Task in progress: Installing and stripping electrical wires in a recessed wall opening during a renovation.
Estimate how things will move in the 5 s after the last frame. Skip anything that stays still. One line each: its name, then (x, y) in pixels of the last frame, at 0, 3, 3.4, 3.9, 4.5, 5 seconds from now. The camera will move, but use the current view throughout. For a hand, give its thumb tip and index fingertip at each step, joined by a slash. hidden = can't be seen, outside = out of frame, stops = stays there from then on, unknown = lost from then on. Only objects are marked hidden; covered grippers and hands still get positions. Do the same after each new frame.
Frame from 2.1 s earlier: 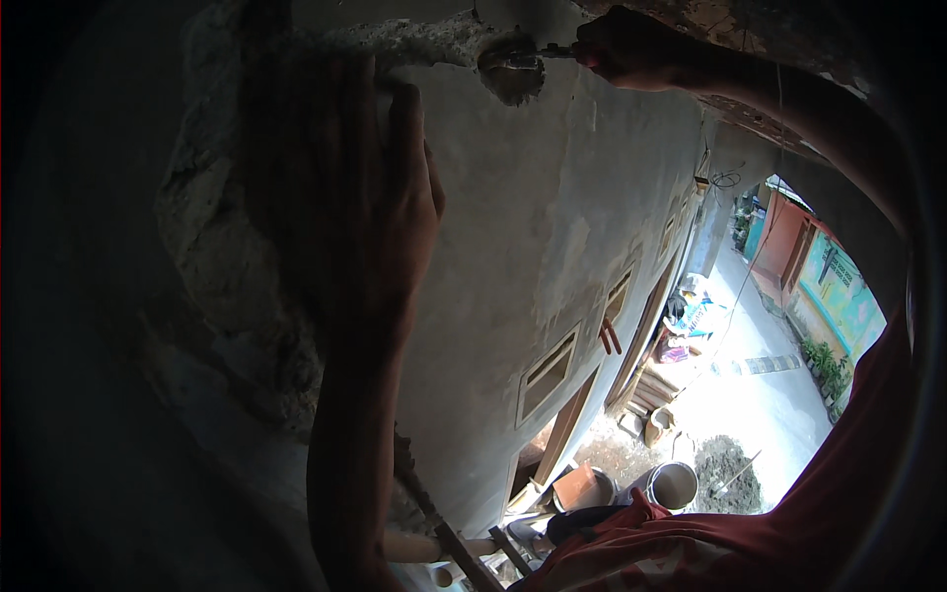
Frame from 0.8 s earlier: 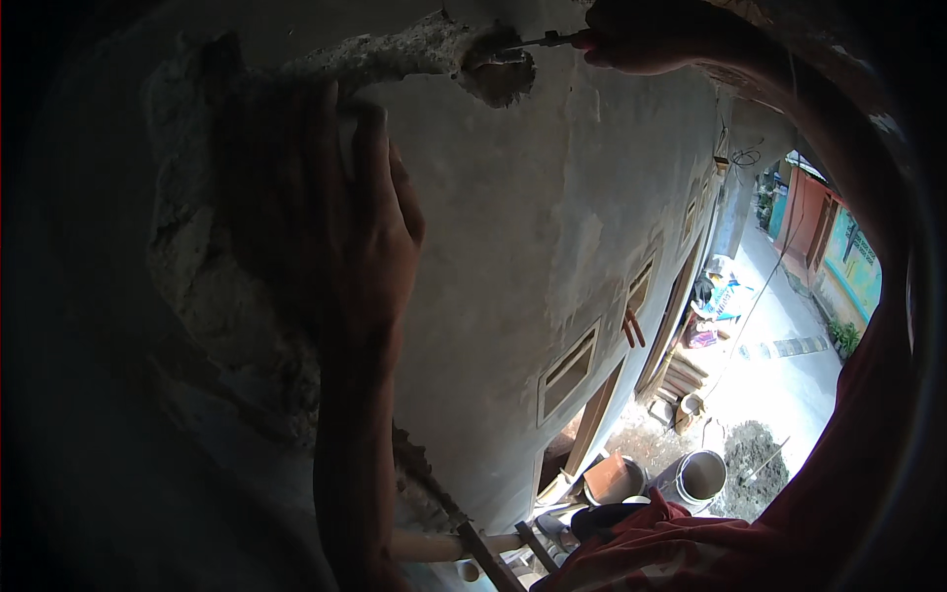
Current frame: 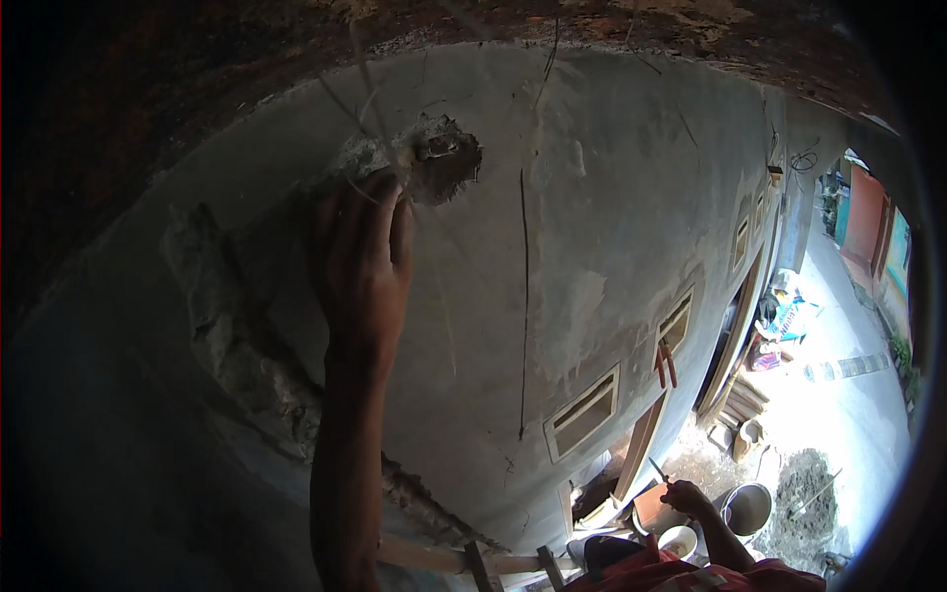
red-handled snips: (664, 478) (570, 418) (568, 430) (588, 421) stops
left hand: (408, 208)/(396, 184) (383, 140)/(358, 135) (415, 152)/(392, 147) (410, 148)/(389, 145) (410, 169)/(403, 160) (404, 188)/(410, 176)
right hand: (658, 501)/(664, 497) (554, 438)/(567, 423) (563, 439)/(569, 430) (503, 253)/(499, 247) (440, 180)/(424, 184) (437, 197)/(421, 165)

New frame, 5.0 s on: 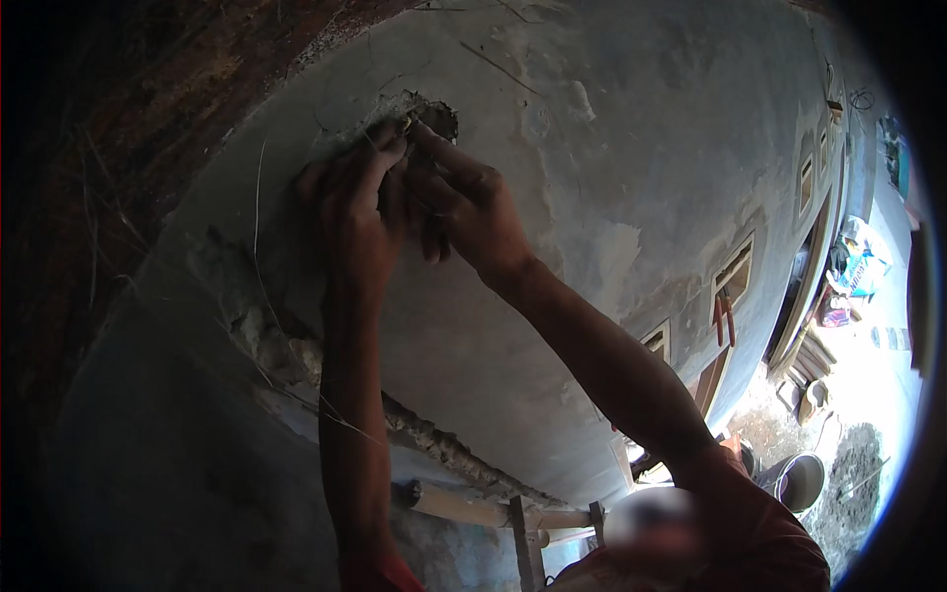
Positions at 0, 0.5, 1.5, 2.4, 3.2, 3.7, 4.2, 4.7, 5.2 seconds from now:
left hand: (393, 167)/(397, 154) (403, 168)/(404, 155) (396, 135)/(399, 122) (412, 148)/(410, 148) (415, 141)/(402, 129) (389, 161)/(386, 129) (404, 149)/(392, 126) (393, 143)/(395, 130) (387, 138)/(377, 133)
right hand: (421, 173)/(409, 140) (422, 192)/(408, 170) (434, 140)/(423, 151) (418, 123)/(440, 99) (459, 131)/(459, 127) (420, 159)/(429, 165) (424, 143)/(425, 160) (426, 148)/(425, 157) (451, 142)/(447, 141)

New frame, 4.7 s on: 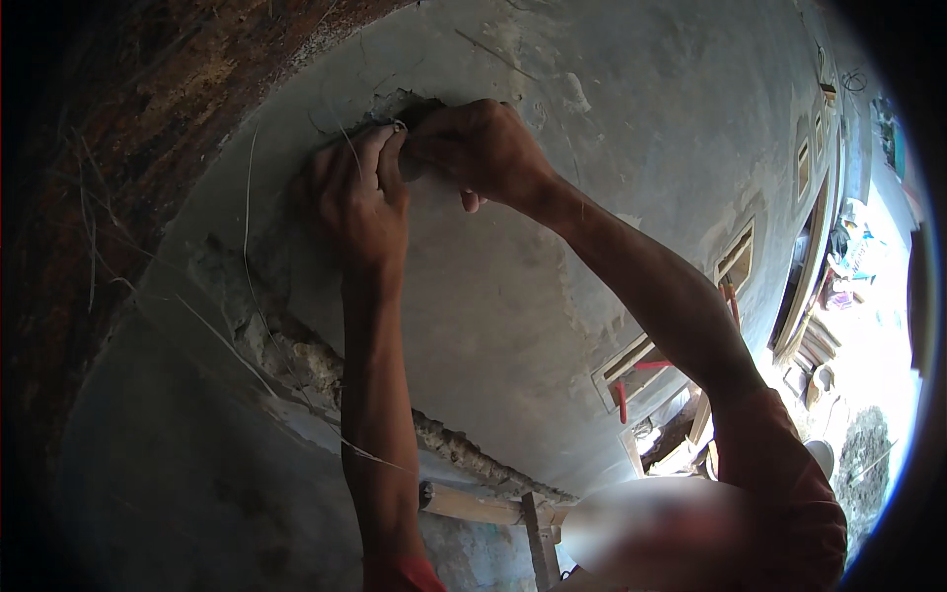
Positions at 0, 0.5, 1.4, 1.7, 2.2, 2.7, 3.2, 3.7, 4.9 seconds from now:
left hand: (391, 140)/(392, 128) (385, 136)/(374, 132) (384, 133)/(382, 132) (386, 130)/(381, 131) (400, 145)/(393, 142) (374, 145)/(369, 130) (378, 137)/(376, 121) (383, 124)/(372, 119) (406, 135)/(381, 124)
right hand: (424, 144)/(423, 153) (449, 137)/(444, 137) (413, 135)/(421, 127) (425, 134)/(410, 116) (439, 153)/(421, 129) (405, 118)/(402, 107) (395, 129)/(395, 124) (402, 120)/(401, 117) (430, 139)/(418, 109)

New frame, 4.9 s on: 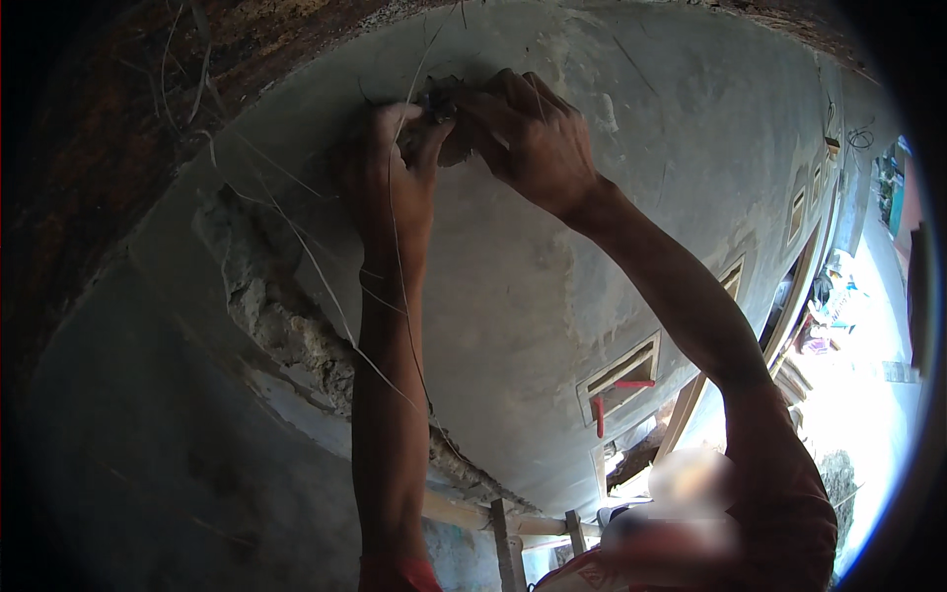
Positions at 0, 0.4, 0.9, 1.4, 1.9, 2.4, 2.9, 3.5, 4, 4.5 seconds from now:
left hand: (446, 124)/(422, 109) (434, 124)/(427, 114) (422, 120)/(418, 116) (419, 116)/(418, 116) (421, 121)/(417, 117) (431, 116)/(420, 119) (431, 111)/(414, 133) (427, 106)/(419, 131) (426, 106)/(417, 132) (425, 117)/(413, 120)
right hand: (466, 132)/(460, 102) (458, 145)/(453, 117) (458, 152)/(447, 124) (490, 165)/(457, 129) (460, 153)/(450, 118) (460, 161)/(452, 128) (451, 174)/(449, 125) (471, 174)/(458, 134) (483, 182)/(456, 138) (455, 170)/(448, 128)

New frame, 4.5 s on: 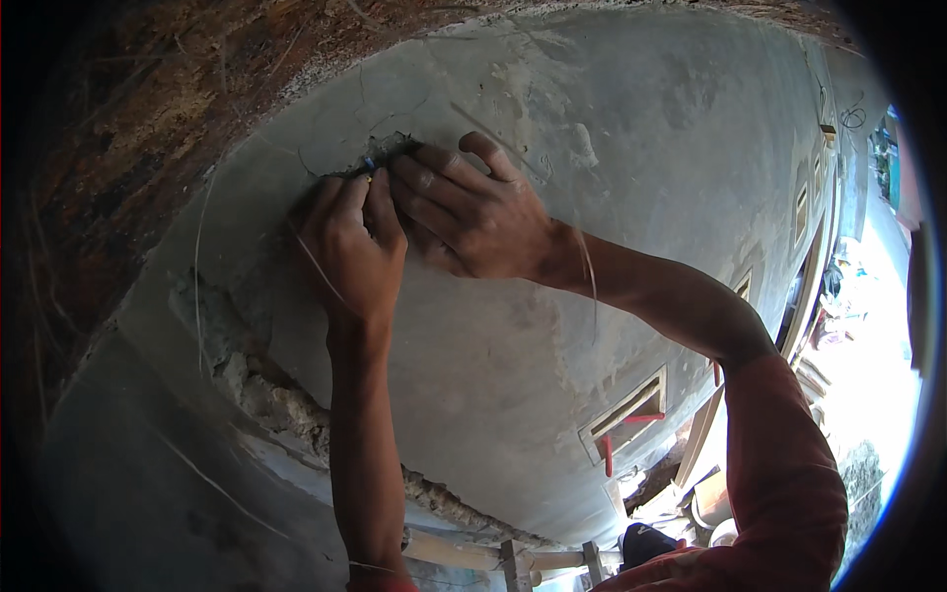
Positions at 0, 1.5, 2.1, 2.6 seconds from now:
red-handled snips: (613, 432) (613, 439) (637, 453) (659, 552)
right hand: (420, 229)/(405, 185) (626, 429)/(631, 417) (658, 447)/(661, 445) (664, 553)/(664, 547)

